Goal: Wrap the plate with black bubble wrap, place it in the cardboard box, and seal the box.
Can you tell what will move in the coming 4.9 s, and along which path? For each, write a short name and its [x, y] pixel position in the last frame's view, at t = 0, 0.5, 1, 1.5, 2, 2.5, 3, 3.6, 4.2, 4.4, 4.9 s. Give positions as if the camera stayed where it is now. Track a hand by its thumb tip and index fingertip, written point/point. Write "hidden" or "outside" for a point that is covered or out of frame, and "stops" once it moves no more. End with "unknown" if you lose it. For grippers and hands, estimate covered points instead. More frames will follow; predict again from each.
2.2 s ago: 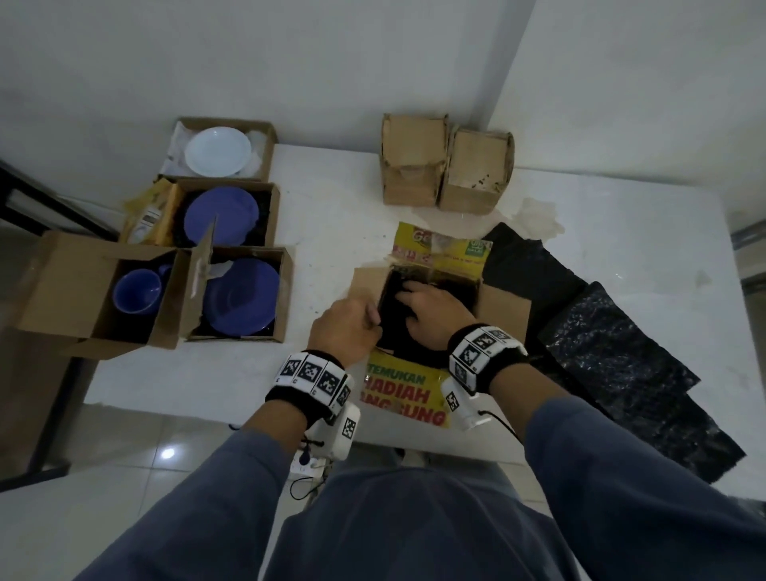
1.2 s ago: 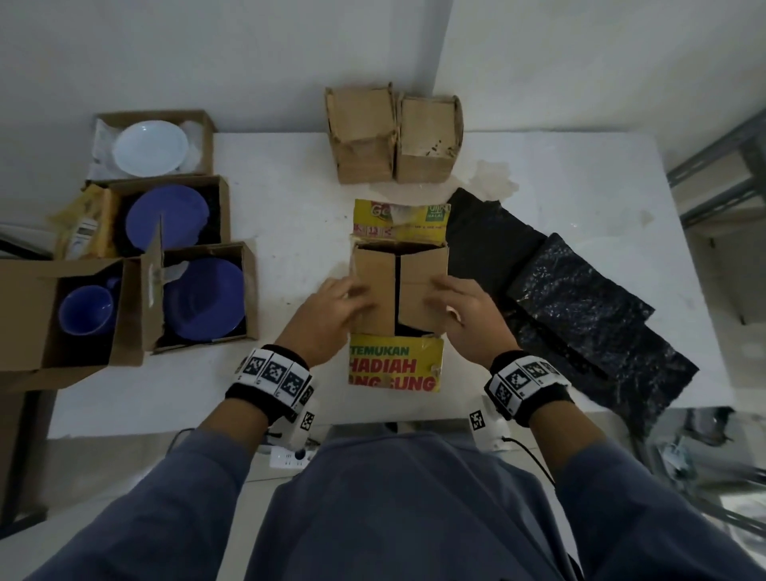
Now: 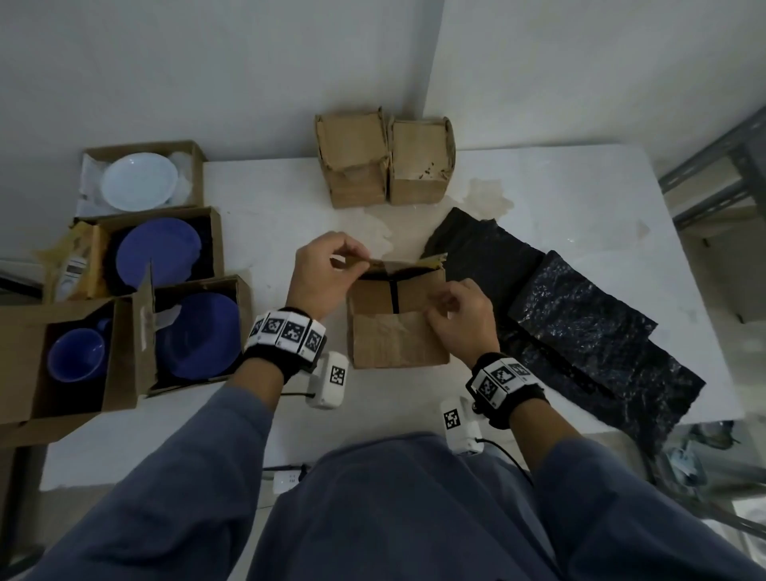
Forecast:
cardboard box with yellow printed flaps: [397, 316] [396, 317] [390, 314] [388, 308] [387, 312] [393, 325] [396, 332] [408, 330] stops
left hand: [365, 264]/[366, 253] [356, 287]/[361, 278] [355, 249]/[364, 237] [358, 244]/[368, 237] [359, 251]/[371, 246] [374, 266]/[381, 264] [397, 298]/[387, 282] [401, 287]/[394, 287] [391, 330]/[391, 329] [389, 332]/[387, 333] [388, 336]/[385, 336]
right hand: [430, 310]/[432, 300] [399, 288]/[401, 285] [390, 259]/[388, 271] [389, 253]/[384, 262] [395, 258]/[391, 272] [410, 273]/[409, 283] [409, 292]/[398, 307] [409, 352]/[399, 341] [433, 324]/[442, 313] [440, 310]/[450, 308] [437, 319]/[442, 319]

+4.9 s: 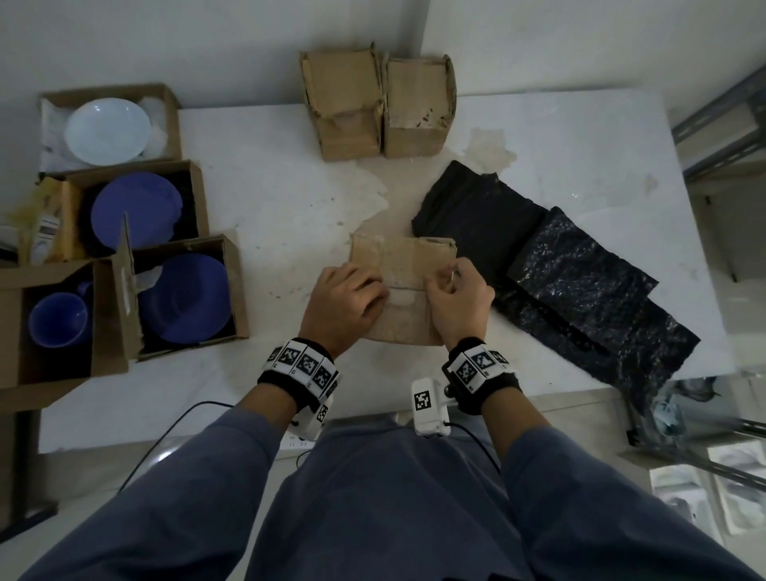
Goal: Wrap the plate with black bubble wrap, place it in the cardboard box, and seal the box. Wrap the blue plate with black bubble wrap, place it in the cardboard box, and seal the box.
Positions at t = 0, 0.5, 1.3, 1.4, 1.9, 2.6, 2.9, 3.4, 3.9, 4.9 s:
cardboard box with yellow printed flaps: [402, 289] [401, 288] [385, 281] [390, 281] [385, 277] [302, 224] [251, 157] [259, 92] [259, 98] [259, 98]
cardboard box with brown printed lid: [183, 297] [183, 297] [183, 297] [183, 297] [183, 297] [183, 297] [183, 297] [183, 297] [183, 297] [358, 257]
blue plate: [186, 297] [186, 297] [186, 297] [186, 297] [186, 297] [186, 297] [186, 297] [186, 297] [186, 297] [359, 262]
left hand: [384, 296]/[381, 296] [377, 310]/[383, 299] [385, 311]/[378, 305] [381, 287]/[379, 281] [370, 282]/[364, 262] [330, 271]/[279, 224] [272, 211]/[244, 170] [268, 150]/[260, 110] [259, 267]/[268, 259] [319, 303]/[312, 290]
right hand: [436, 279]/[440, 278] [405, 282]/[427, 273] [414, 277]/[413, 260] [415, 270]/[426, 250] [398, 267]/[415, 232] [340, 214]/[342, 208] [340, 187]/[344, 192] [333, 213]/[338, 217] [293, 240]/[304, 242] [386, 278]/[409, 261]

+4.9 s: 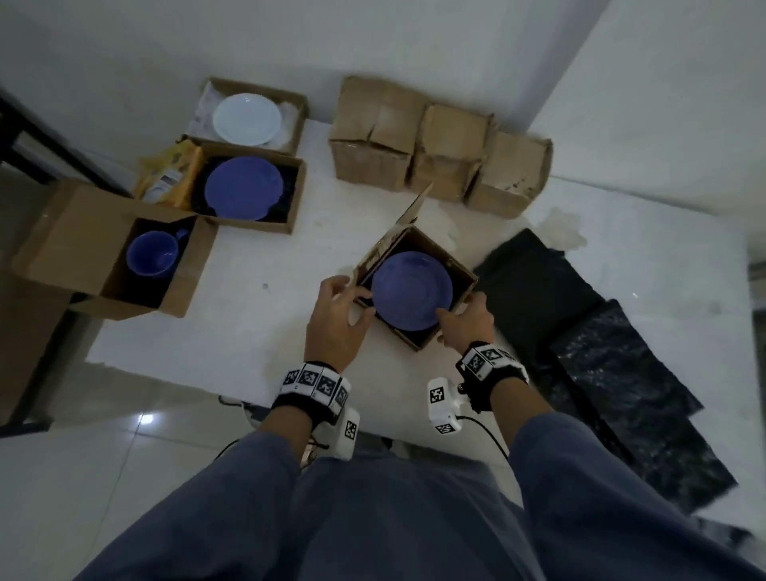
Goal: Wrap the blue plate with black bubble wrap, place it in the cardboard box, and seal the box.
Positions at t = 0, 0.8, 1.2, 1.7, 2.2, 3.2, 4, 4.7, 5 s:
folded black bubble wrap sheet: [622, 371] [633, 367] [626, 379] [605, 298] [655, 268] [639, 294] stops
black bubble wrap sheet: [536, 291] [536, 291] [536, 291] [536, 291] [557, 300] [547, 308] [473, 356] [462, 347] [460, 324]
left hand: [369, 312]/[367, 299] [385, 293]/[384, 277] [500, 316]/[502, 310] [615, 274]/[609, 278] [553, 283]/[548, 270] [543, 295]/[526, 284] [466, 345]/[460, 326] [449, 340]/[436, 328] [406, 333]/[394, 336]
right hand: [434, 311]/[458, 303] [529, 340]/[547, 319] [593, 359]/[588, 353] [640, 300]/[623, 286] [684, 279]/[667, 250] [580, 296]/[591, 255] [516, 338]/[527, 317] [490, 318]/[505, 321] [524, 272]/[523, 269]

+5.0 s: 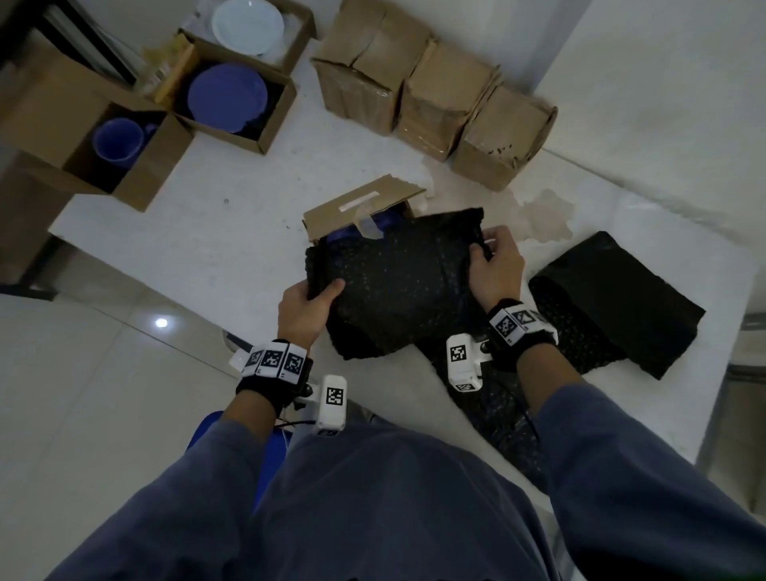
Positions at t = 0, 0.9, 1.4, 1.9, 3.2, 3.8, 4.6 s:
cardboard box with brown printed lid: [364, 225] [367, 229] [354, 212] stops
black bubble wrap sheet: [397, 283] [379, 263] [366, 251] [365, 241] [343, 226] [344, 223] [354, 231]
left hand: [337, 276]/[331, 279] [332, 260]/[322, 222] [330, 246]/[321, 177] [311, 233]/[323, 163] [293, 183]/[301, 182] [337, 250]/[345, 224] [325, 244]/[332, 207]
right hand: [478, 244]/[480, 242] [452, 215]/[438, 207] [402, 233]/[411, 203] [335, 253]/[353, 226] [412, 187]/[409, 179] [373, 238]/[381, 226] [390, 241]/[386, 199]

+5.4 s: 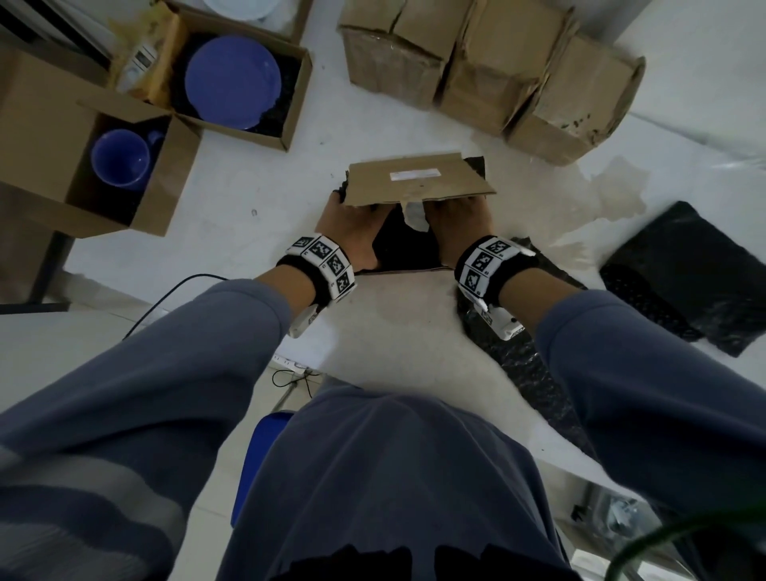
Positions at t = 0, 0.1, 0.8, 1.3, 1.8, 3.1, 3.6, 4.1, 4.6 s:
cardboard box with brown printed lid: [410, 219] [410, 219] [410, 219] [410, 219] [410, 218] [418, 218] [420, 208] [417, 213] [431, 219]
black bubble wrap sheet: [407, 242] [406, 241] [407, 243] [408, 245] [408, 243] [421, 224] [425, 220] [428, 223] [446, 223]
left hand: [381, 256]/[387, 203] [378, 255]/[385, 206] [380, 252]/[388, 210] [369, 248]/[384, 211] [377, 257]/[388, 211] [385, 225]/[380, 205] [370, 239]/[373, 178] [375, 259]/[371, 198] [430, 199]/[442, 180]
right hand: [436, 224]/[428, 182] [437, 231]/[427, 180] [425, 239]/[428, 213] [435, 232]/[430, 206] [439, 234]/[424, 188] [419, 244]/[419, 181] [393, 243]/[420, 179] [408, 248]/[442, 193] [419, 250]/[444, 206]

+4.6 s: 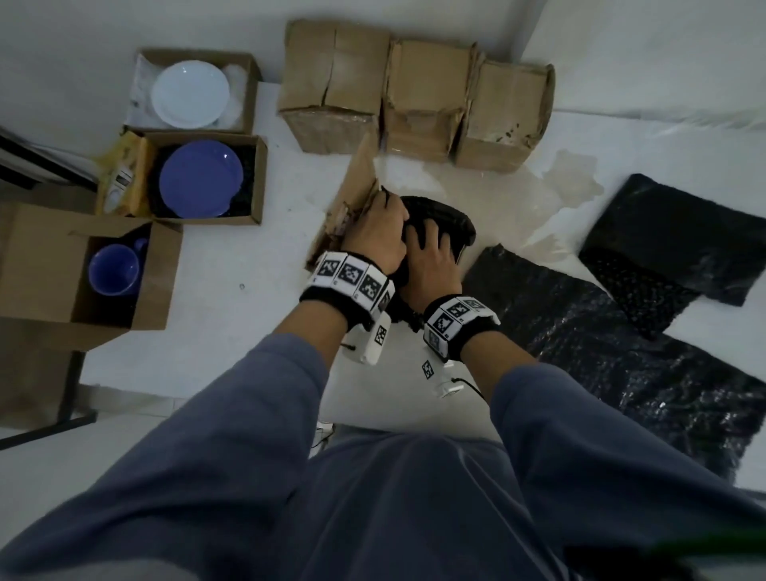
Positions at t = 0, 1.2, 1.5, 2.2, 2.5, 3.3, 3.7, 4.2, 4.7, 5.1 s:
left hand: [392, 234]/[400, 214] [390, 245]/[390, 220] [397, 250]/[396, 219] [397, 248]/[404, 211] [400, 251]/[396, 212] [405, 250]/[390, 216] [400, 238]/[390, 220] [399, 258]/[398, 213] [392, 251]/[395, 215] [393, 237]/[393, 213]
right hand: [398, 282]/[411, 236] [395, 271]/[430, 230] [408, 262]/[433, 238] [415, 253]/[436, 244] [416, 254]/[439, 239] [413, 263]/[443, 231] [428, 243]/[443, 233] [414, 269]/[438, 223] [414, 263]/[438, 229] [418, 257]/[441, 230]

